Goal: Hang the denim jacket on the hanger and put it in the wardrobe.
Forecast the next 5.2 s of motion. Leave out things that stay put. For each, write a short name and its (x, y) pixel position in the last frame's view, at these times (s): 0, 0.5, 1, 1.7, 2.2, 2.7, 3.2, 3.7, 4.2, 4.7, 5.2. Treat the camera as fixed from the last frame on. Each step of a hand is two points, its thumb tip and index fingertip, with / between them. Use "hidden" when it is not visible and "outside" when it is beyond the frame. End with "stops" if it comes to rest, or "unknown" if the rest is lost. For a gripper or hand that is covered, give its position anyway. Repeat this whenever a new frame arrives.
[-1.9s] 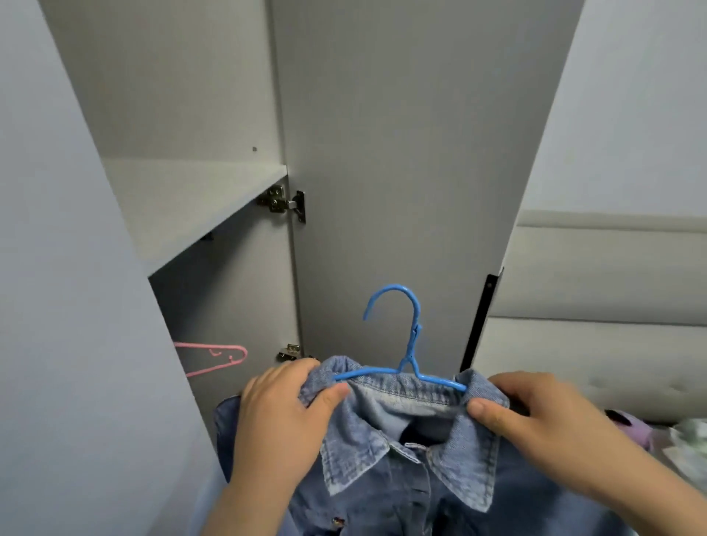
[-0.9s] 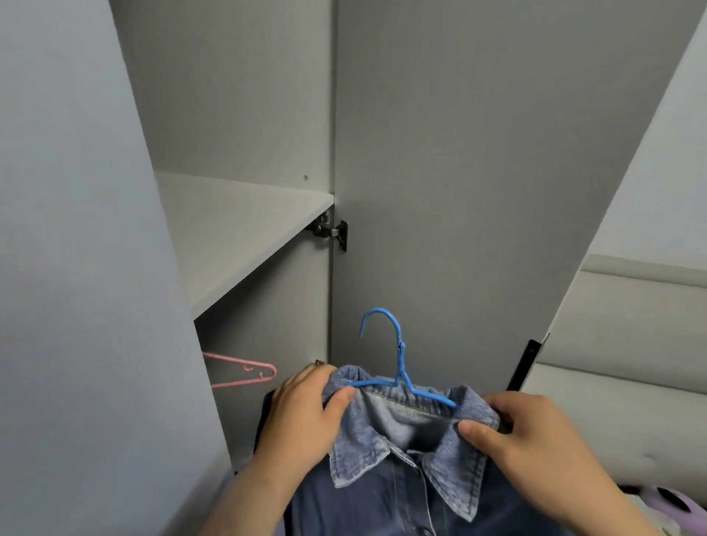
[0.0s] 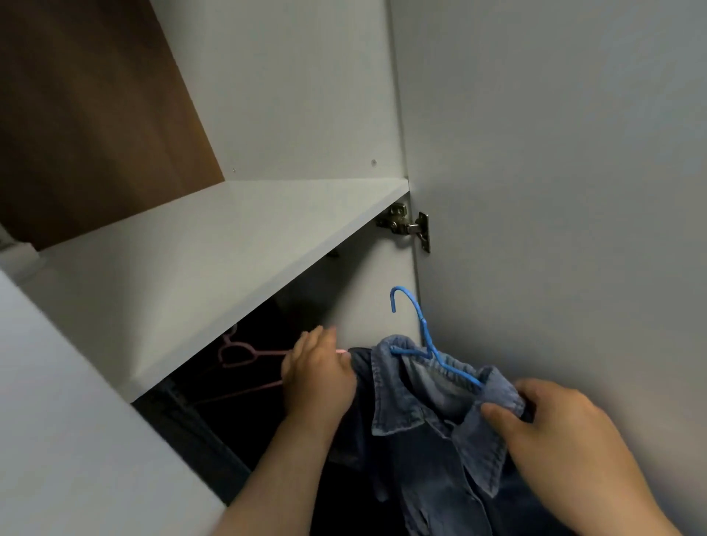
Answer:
denim jacket on blue hanger: (431, 464) (432, 470) (452, 502) (387, 392) (355, 377) (339, 379) (333, 372) (342, 376) (346, 367) (344, 359) (353, 369)
pink plastic hanger: (252, 365) (248, 370) (250, 379) (275, 407) stops
left hand: (343, 349)/(330, 325) (334, 364)/(325, 329) (330, 412)/(336, 386) (287, 273)/(269, 268) (261, 299)/(249, 291) (264, 293)/(245, 288) (264, 295)/(243, 288) (264, 295)/(243, 287) (266, 292)/(246, 290) (309, 307)/(275, 290) (407, 396)/(392, 358)
right hand: (480, 403)/(505, 427) (473, 414)/(496, 434) (495, 435)/(515, 454) (408, 323)/(429, 340) (374, 306)/(394, 319) (350, 299)/(368, 307) (352, 301)/(354, 304) (360, 305)/(362, 313) (369, 305)/(374, 307) (383, 323)/(382, 308) (480, 444)/(478, 400)

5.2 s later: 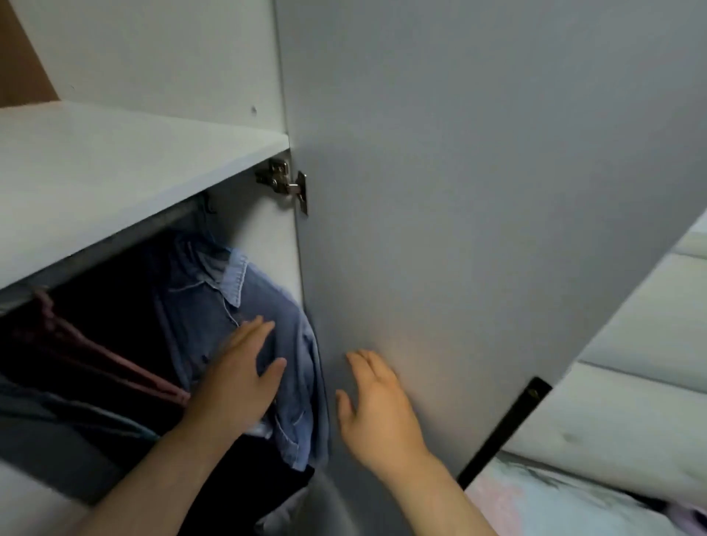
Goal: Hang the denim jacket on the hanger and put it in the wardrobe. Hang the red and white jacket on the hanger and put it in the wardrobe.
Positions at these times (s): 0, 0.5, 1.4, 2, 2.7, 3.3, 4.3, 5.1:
left hand: (281, 356)/(270, 320) (320, 457)/(328, 400) outside outside unknown
right hand: (342, 394)/(346, 355) outside/(410, 476) outside unknown

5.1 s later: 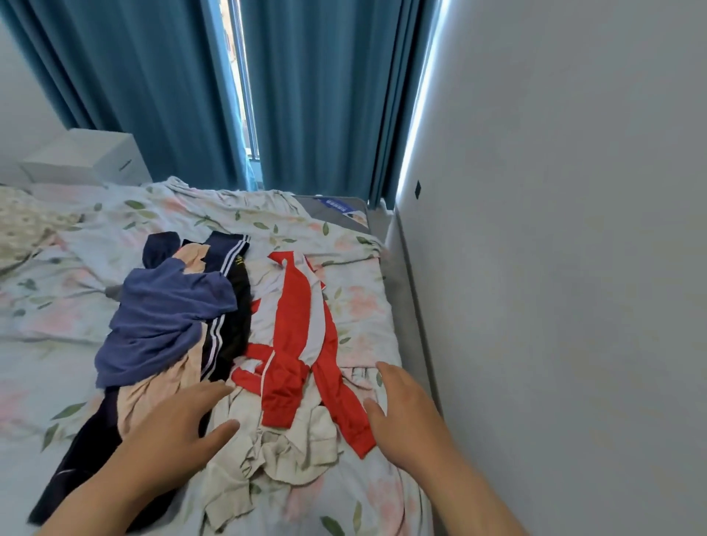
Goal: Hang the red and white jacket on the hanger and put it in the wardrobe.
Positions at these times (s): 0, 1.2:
left hand: (237, 422)/(234, 380) (287, 346)/(274, 340)
right hand: (367, 392)/(376, 355) (324, 342)/(328, 328)

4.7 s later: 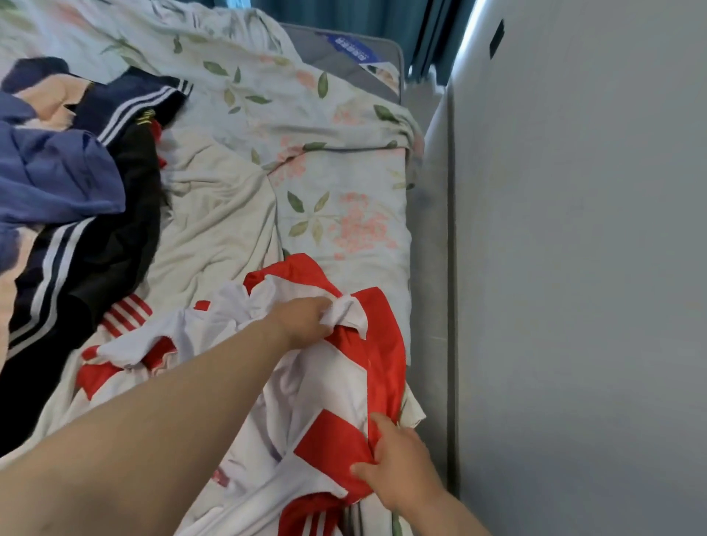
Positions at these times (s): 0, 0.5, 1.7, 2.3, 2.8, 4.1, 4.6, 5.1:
red and white jacket: (293, 398) (256, 420) hidden hidden hidden hidden hidden hidden
left hand: (332, 323)/(328, 315) (328, 451)/(327, 448) unknown
right hand: (348, 466)/(359, 434) (380, 407)/(369, 398) unknown

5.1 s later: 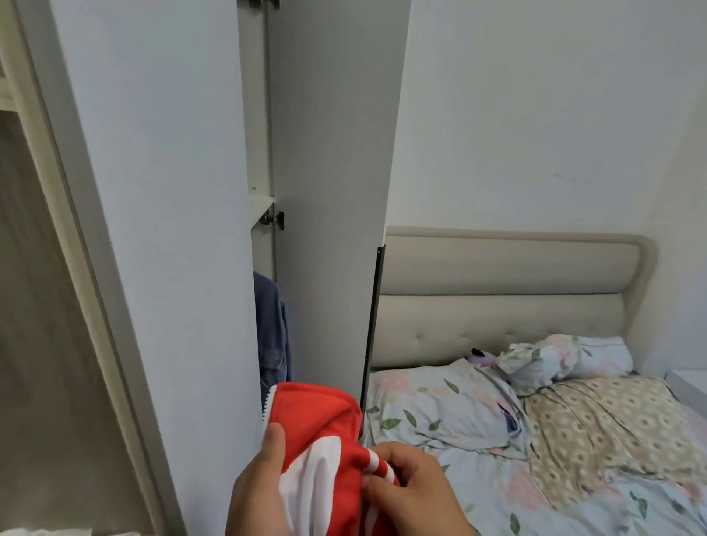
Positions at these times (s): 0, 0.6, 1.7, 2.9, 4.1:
pink plastic hanger: hidden (242, 313) (242, 313) (194, 305) (234, 284)
red and white jacket: (320, 470) (335, 364) (303, 327) (286, 342) (290, 327)
left hand: (274, 418)/(297, 430) (305, 331)/(319, 342) (278, 299)/(283, 302) (270, 328)/(261, 338) (273, 318)/(273, 319)
right hand: (358, 487)/(357, 484) (350, 360)/(353, 352) (306, 310)/(307, 311) (242, 326)/(239, 325) (273, 298)/(279, 303)

